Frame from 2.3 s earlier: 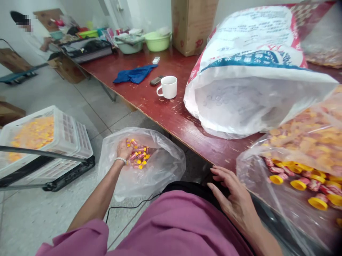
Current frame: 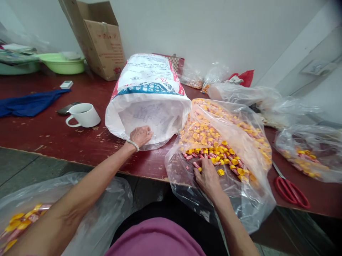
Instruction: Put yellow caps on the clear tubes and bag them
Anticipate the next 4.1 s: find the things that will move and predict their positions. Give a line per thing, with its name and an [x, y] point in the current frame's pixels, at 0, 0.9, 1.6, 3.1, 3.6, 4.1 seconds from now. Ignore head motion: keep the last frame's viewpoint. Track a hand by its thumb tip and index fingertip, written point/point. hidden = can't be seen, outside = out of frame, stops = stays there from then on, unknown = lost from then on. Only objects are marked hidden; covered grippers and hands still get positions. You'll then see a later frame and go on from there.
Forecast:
bunch of clear tubes: [146, 133] [170, 181] [168, 181] [163, 197] [99, 205] [42, 211]
yellow cap with pink insert: [199, 169] [186, 176] [172, 174] [165, 180] [99, 198] hidden
yellow cap with pink insert: hidden hidden hidden [171, 185] [106, 195] hidden
left hand: [151, 132]/[148, 132] [183, 188]/[186, 179] [176, 184]/[175, 179] [174, 196]/[176, 189] [110, 204]/[110, 198] [46, 205]/[48, 198]
right hand: [198, 167]/[196, 164] [187, 178]/[185, 168] [203, 163]/[202, 159] [161, 205]/[163, 180] [167, 188]/[173, 160] [197, 172]/[199, 164]

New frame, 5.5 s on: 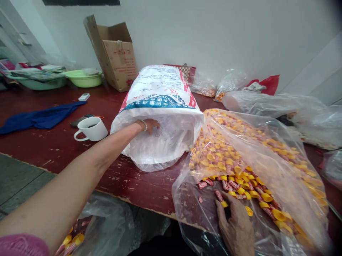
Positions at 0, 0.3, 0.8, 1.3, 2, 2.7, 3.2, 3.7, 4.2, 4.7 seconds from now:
bunch of clear tubes: hidden hidden [150, 131] [167, 142] [172, 221] [181, 231] [180, 224] [184, 230] [187, 231] [184, 238]
yellow cap with pink insert: [223, 202] [223, 202] [223, 202] [232, 205] [188, 226] [182, 215] [188, 216] [189, 212] [188, 215] [185, 214]
left hand: [151, 134]/[158, 130] [154, 147]/[159, 137] [156, 137]/[156, 133] [165, 149]/[169, 146] [182, 241]/[183, 228] [190, 243]/[184, 221] [193, 240]/[191, 228] [201, 253]/[196, 245] outside/[201, 248] [202, 250]/[203, 242]
right hand: [217, 202]/[220, 193] [217, 202]/[220, 193] [217, 202]/[219, 194] [229, 205]/[233, 199] [190, 234]/[192, 211] [200, 177]/[203, 174] [212, 182]/[211, 176] [201, 230]/[197, 216] outside/[188, 208] outside/[192, 203]

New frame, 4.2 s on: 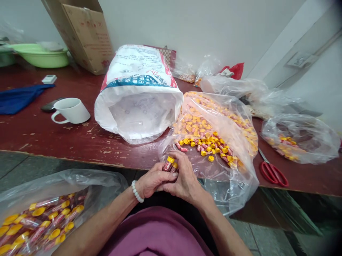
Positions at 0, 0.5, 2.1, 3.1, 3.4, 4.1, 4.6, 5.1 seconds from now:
bunch of clear tubes: [169, 168] [168, 171] [163, 174] [135, 121] [139, 129] [155, 162] [158, 167] [151, 174]
yellow cap with pink insert: [170, 161] [168, 160] [161, 163] [133, 114] [137, 124] [153, 160] [152, 158] [144, 162]
yellow cap with pink insert: [175, 166] [174, 163] [168, 166] hidden hidden [159, 155] [159, 159] [152, 164]
yellow cap with pink insert: hidden hidden hidden hidden hidden [177, 148] [167, 156] [160, 160]
left hand: [179, 177]/[179, 175] [179, 173]/[180, 171] [174, 174]/[174, 171] [142, 120]/[140, 120] unknown
right hand: [160, 187]/[170, 155] [163, 189]/[172, 151] [156, 191]/[167, 153] [192, 145]/[189, 143] [183, 142]/[183, 140] [178, 150]/[174, 142] [159, 186]/[168, 147] [150, 191]/[157, 153]

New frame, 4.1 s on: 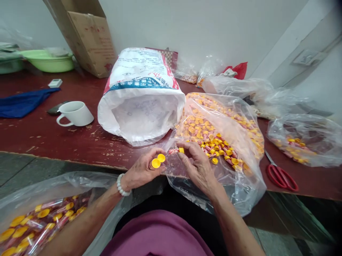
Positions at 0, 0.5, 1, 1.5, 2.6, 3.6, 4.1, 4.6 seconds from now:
clear plastic bag of capped tubes: [59, 212] [59, 212] [59, 212] [59, 212] [59, 212] [59, 212] [49, 233] outside
bunch of clear tubes: [157, 166] [161, 171] [153, 178] [151, 179] [150, 184] [130, 192] [23, 234] hidden
yellow cap with pink insert: [156, 164] [154, 162] [146, 166] [143, 167] [141, 171] [122, 181] hidden hidden
yellow cap with pink insert: [161, 158] [161, 162] [154, 167] [152, 168] [150, 172] [129, 180] hidden hidden
yellow cap with pink insert: [179, 151] [170, 160] [163, 163] [161, 166] [162, 174] [137, 179] hidden hidden
left hand: [166, 167]/[165, 155] [169, 174]/[170, 170] [162, 175]/[165, 172] [160, 179]/[163, 177] [159, 188]/[161, 189] [135, 190]/[140, 185] [42, 212]/[38, 209] unknown
right hand: [180, 154]/[177, 145] [161, 190]/[170, 150] [152, 195]/[159, 156] [149, 204]/[156, 160] [168, 178]/[160, 165] [133, 207]/[132, 176] [117, 192]/[122, 185] [62, 179]/[69, 183]

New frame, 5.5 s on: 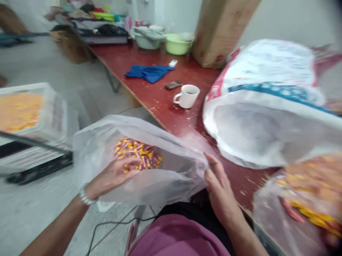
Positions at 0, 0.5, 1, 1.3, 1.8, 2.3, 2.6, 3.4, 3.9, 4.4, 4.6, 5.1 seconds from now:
clear plastic bag of capped tubes: [142, 160] [155, 150] stops
bunch of clear tubes: hidden hidden hidden hidden hidden hidden [250, 136] [262, 137] [269, 137] [266, 143] [270, 142] [334, 224]
left hand: [139, 171]/[144, 164] [198, 158]/[202, 155] [255, 125]/[266, 126] [251, 122]/[259, 122] [256, 120]/[257, 118] [265, 123]/[259, 126] [259, 137]/[251, 133] [250, 130]/[251, 132] [272, 144]/[261, 138] [273, 149]/[265, 146] [284, 150]/[273, 145] outside
right hand: [205, 170]/[204, 156] [275, 232]/[265, 217] outside/[333, 252] outside/[339, 254] outside/[340, 254] outside outside outside/[339, 255] outside outside outside outside

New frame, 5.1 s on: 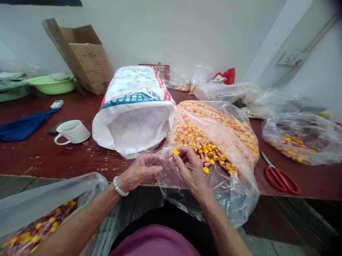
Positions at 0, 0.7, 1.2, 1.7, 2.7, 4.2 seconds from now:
bunch of clear tubes: [156, 161] [167, 175] [171, 179] [165, 176] [167, 180] [170, 184]
yellow cap with pink insert: [175, 153] [176, 172] [173, 170] [165, 166] [169, 176] [173, 179]
yellow cap with pink insert: hidden hidden hidden hidden [190, 169] [180, 180]
left hand: [164, 168]/[166, 163] [176, 181]/[175, 178] [176, 179]/[177, 175] [170, 180]/[173, 168] [177, 186]/[175, 181] [179, 191]/[177, 186]
right hand: [174, 155]/[175, 154] [169, 173]/[169, 162] [184, 164]/[187, 156] [173, 189]/[169, 179] [194, 172]/[195, 176] [185, 175]/[180, 169]

